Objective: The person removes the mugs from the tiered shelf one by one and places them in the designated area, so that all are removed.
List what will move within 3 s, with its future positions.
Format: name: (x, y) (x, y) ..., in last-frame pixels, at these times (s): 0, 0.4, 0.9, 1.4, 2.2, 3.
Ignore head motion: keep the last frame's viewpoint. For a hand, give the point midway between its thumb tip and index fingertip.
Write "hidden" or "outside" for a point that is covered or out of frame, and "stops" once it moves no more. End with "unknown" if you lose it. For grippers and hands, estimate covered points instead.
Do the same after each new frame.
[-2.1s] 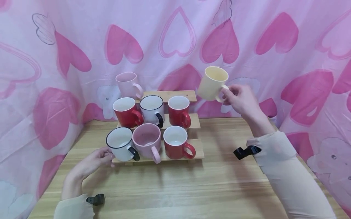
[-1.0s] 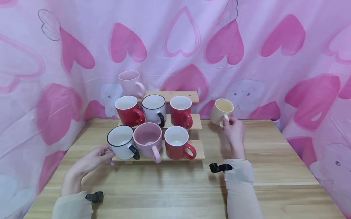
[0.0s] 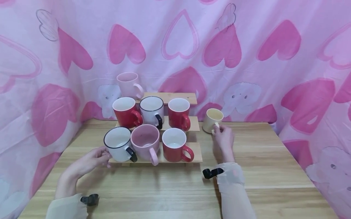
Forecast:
right hand: (216, 128) (214, 129) (214, 130) (217, 127) (203, 124) (146, 99)

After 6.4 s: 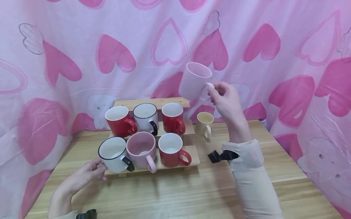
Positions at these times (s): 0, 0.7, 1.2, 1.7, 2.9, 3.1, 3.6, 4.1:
slim pale pink mug: (195, 81) (223, 102) (232, 110) (229, 117) (221, 124) stops
right hand: (208, 87) (235, 111) (241, 118) (238, 124) (228, 129) (227, 130) (227, 130) (229, 124)

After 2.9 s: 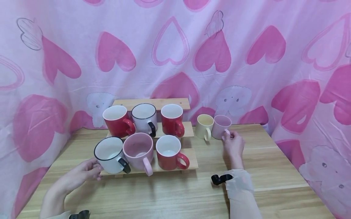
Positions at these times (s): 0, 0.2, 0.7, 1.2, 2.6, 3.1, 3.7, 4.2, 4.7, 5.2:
red mug with white interior: (172, 119) (172, 119) (172, 119) (172, 119) (172, 119) (172, 119) (172, 120) (173, 119) (183, 119) (202, 113)
right hand: (228, 133) (227, 133) (227, 134) (230, 127) (187, 127) (179, 128) (178, 129) (180, 128) (190, 125) (208, 120)

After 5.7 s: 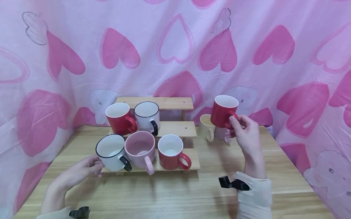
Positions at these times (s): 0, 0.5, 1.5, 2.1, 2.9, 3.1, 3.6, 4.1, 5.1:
red mug with white interior: (224, 111) (241, 113) (250, 122) (243, 126) (242, 128) (242, 128) (243, 128) (240, 130) (240, 130)
right hand: (231, 119) (249, 122) (257, 130) (251, 134) (249, 136) (248, 136) (248, 135) (263, 132) (230, 121)

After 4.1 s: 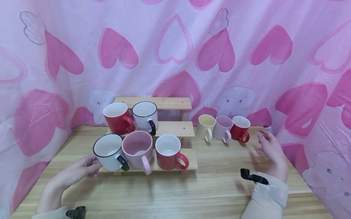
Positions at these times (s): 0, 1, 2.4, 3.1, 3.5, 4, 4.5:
white mug with black rim and handle: (145, 116) (145, 116) (145, 116) (147, 116) (149, 117) (152, 116) (170, 114)
right hand: (261, 132) (227, 121) (156, 129) (153, 128) (159, 125) (165, 121) (184, 116)

